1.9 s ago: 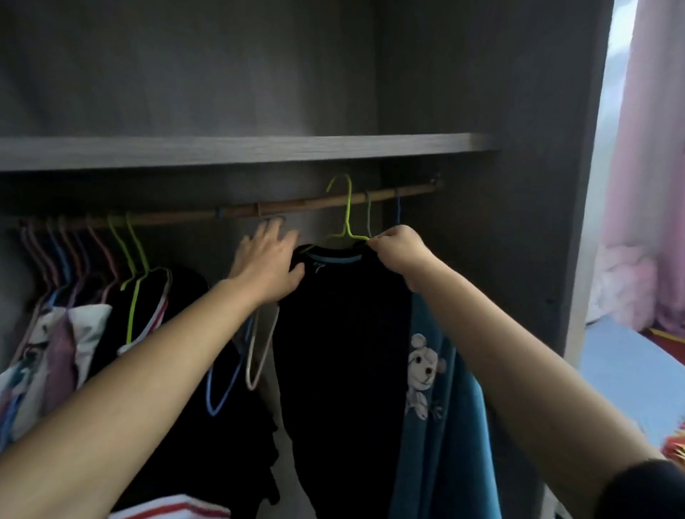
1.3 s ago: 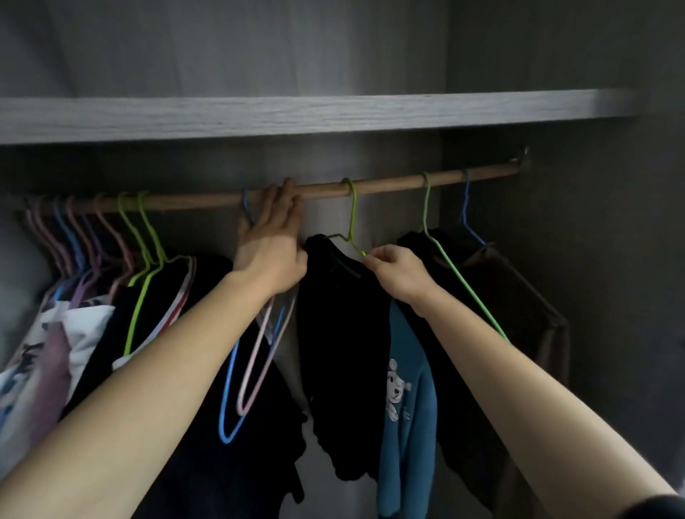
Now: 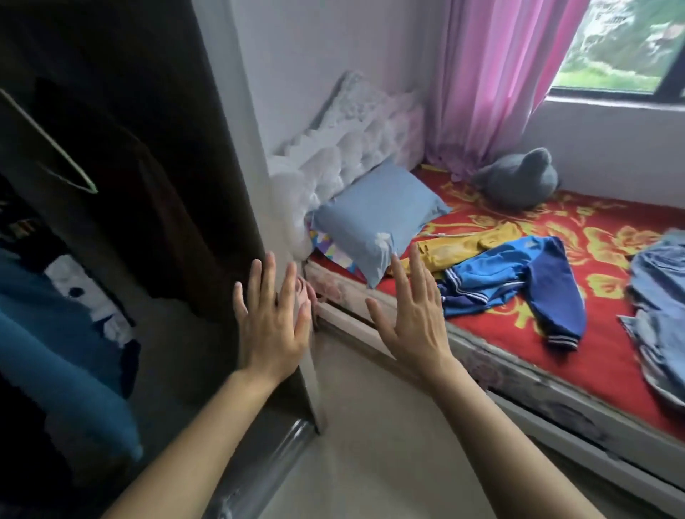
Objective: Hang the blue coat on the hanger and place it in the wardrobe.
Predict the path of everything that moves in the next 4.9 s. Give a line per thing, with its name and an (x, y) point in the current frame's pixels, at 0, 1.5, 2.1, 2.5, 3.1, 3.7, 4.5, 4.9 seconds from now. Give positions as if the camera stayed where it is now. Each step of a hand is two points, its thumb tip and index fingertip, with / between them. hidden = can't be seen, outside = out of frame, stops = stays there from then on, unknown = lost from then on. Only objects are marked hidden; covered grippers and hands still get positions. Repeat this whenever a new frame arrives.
blue jacket with striped navy sleeves: (514, 276) (514, 276) (504, 294) (510, 294) (504, 299) (509, 304) (517, 281) (514, 196)
left hand: (304, 303)/(288, 265) (531, 241)/(525, 228) (491, 303)/(493, 304) (509, 278)/(507, 271) (505, 292)/(506, 292) (520, 275)/(524, 265) (501, 248)/(502, 242) (501, 150)/(485, 152)
right hand: (372, 299)/(398, 254) (567, 262)/(586, 252) (528, 282)/(545, 278) (526, 309)/(529, 304) (535, 273)/(547, 271) (542, 304)/(547, 307) (583, 276)/(582, 275) (591, 146)/(583, 133)

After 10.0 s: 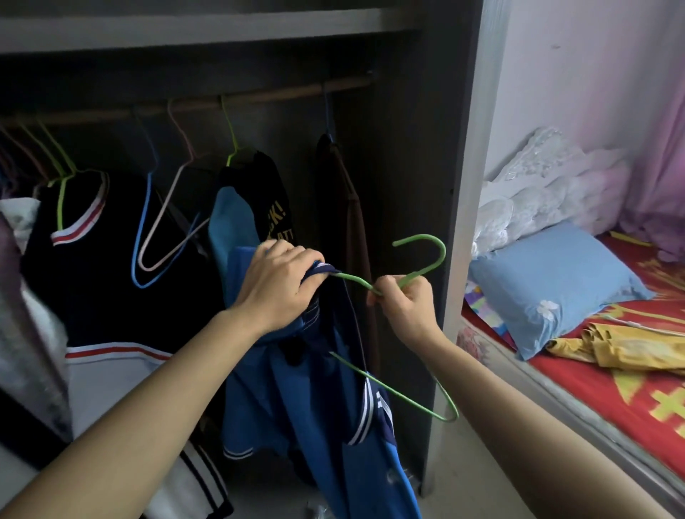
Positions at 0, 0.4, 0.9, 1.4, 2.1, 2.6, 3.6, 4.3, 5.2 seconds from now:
blue jacket with striped navy sleeves: (310, 391) (306, 393) (292, 379) (281, 387) (321, 379) (347, 369) (323, 356) (377, 350) (391, 363)
light green hanger: (375, 316) (364, 280) (355, 229) (338, 232) (309, 293) (348, 289) (306, 230) (391, 205) (392, 273)
left hand: (328, 269)/(322, 270) (315, 258)/(292, 276) (313, 220)/(278, 253) (294, 223)/(263, 257) (262, 275)/(232, 289) (312, 281)/(294, 294) (244, 208)/(231, 256) (300, 239)/(281, 215) (277, 200)/(282, 203)
right hand: (382, 281)/(372, 305) (382, 316)/(405, 303) (336, 366)/(331, 351) (323, 370)/(328, 373) (400, 275)/(397, 283) (400, 264)/(387, 257) (357, 239)/(369, 202) (428, 211)/(457, 235) (422, 263)/(433, 269)

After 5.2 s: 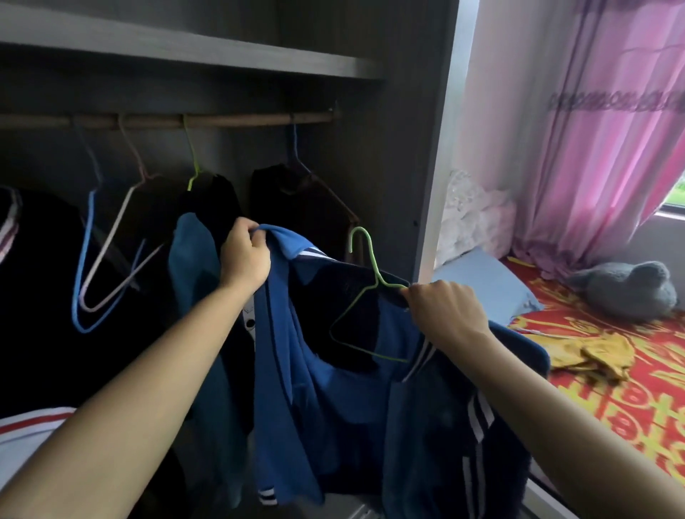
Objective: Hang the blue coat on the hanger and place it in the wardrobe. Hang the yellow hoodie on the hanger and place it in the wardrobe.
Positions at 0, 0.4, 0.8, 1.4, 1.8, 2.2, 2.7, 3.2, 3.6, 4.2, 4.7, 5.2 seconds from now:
black top with teal sleeves: (205, 262) (205, 262) (205, 262) (199, 293) (209, 267) (220, 275) (231, 292) (232, 296) (232, 296) hidden hidden hidden
lime yellow hanger: (197, 172) (197, 172) (197, 172) (197, 172) (197, 167) (197, 162) (193, 145) (203, 177) (203, 177) hidden hidden hidden
blue jacket with striped navy sleeves: (385, 391) (380, 385) (365, 380) (318, 303) (286, 255) (286, 258) (303, 269) (298, 302) stops
light green hanger: (380, 300) (362, 256) (341, 241) (308, 173) (261, 139) (276, 158) (281, 162) (281, 162) (281, 162) hidden hidden hidden
left hand: (256, 229)/(261, 232) (319, 251)/(308, 236) (302, 249)/(311, 242) (258, 201)/(256, 177) (200, 177)/(187, 116) (203, 183)/(186, 119) (209, 176)/(179, 124) (271, 279)/(243, 252) (392, 357)/(370, 325) (640, 369)/(614, 338) (590, 305)/(578, 290) (574, 358)/(566, 339)
right hand: (407, 289)/(414, 294) (389, 255)/(399, 282) (371, 236)/(412, 265) (328, 192)/(323, 205) (276, 158)/(270, 164) (287, 178)/(281, 178) (286, 190)/(301, 182) (333, 323)/(346, 297) (469, 384)/(480, 354) outside (636, 334)/(658, 319) (597, 373)/(621, 363)

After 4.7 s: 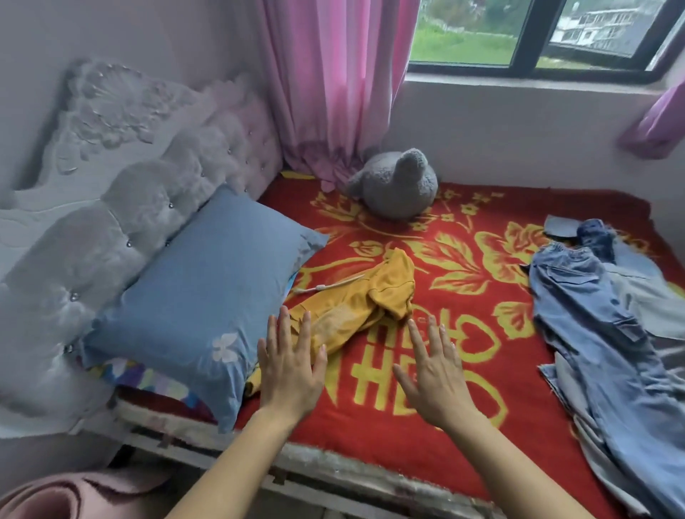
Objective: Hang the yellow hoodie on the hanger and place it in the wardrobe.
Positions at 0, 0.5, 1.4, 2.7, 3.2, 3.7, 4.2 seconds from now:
yellow hoodie: (348, 305) (348, 305) (349, 306) (366, 365) (356, 357) (351, 318) (326, 470)
left hand: (322, 345)/(304, 309) (355, 335)/(344, 310) (367, 342)/(348, 318) (390, 423)/(385, 429) (320, 333)/(334, 342) (337, 355)/(323, 350) outside
right hand: (395, 360)/(417, 317) (381, 349)/(400, 323) (379, 311)/(387, 294) (441, 396)/(442, 394) (401, 332)/(404, 341) (374, 235)/(362, 249) (341, 413)/(332, 391)

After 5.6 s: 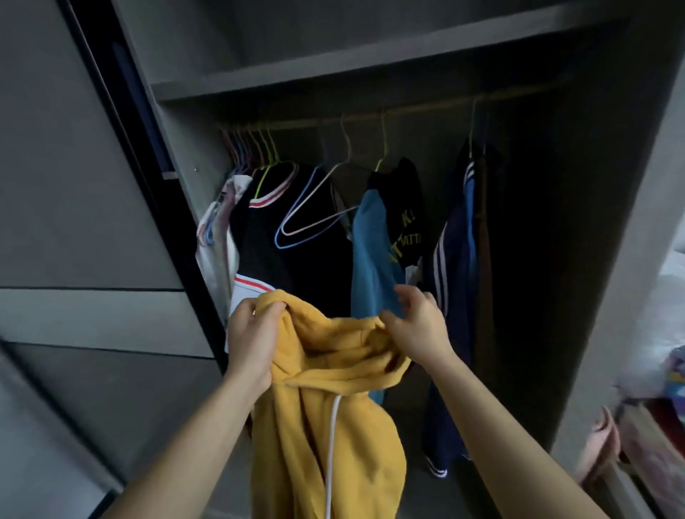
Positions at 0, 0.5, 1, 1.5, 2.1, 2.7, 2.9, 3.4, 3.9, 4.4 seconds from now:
yellow hoodie: (326, 401) (295, 330) (263, 326) (286, 376) (324, 391) (307, 411) (316, 383) (322, 361) (325, 371) (325, 369)
pale pink hanger: (324, 198) (317, 183) (276, 176) (283, 317) (303, 392) (300, 398) (311, 392) (303, 353) (308, 314) (323, 296)
left hand: (280, 302)/(278, 308) (266, 255)/(262, 260) (268, 257)/(269, 259) (318, 299)/(320, 301) (350, 331)/(348, 335) (361, 351)/(353, 362) (353, 319)/(364, 310) (363, 316)/(375, 322) (358, 277)/(360, 296) (342, 269)/(332, 293)
right hand: (383, 309)/(396, 283) (304, 196)/(335, 184) (307, 196)/(313, 177) (343, 349)/(346, 337) (353, 395)/(349, 406) (362, 378)/(353, 382) (386, 372)/(371, 374) (378, 340)/(370, 347) (338, 405)/(371, 377) (389, 413)/(393, 401)

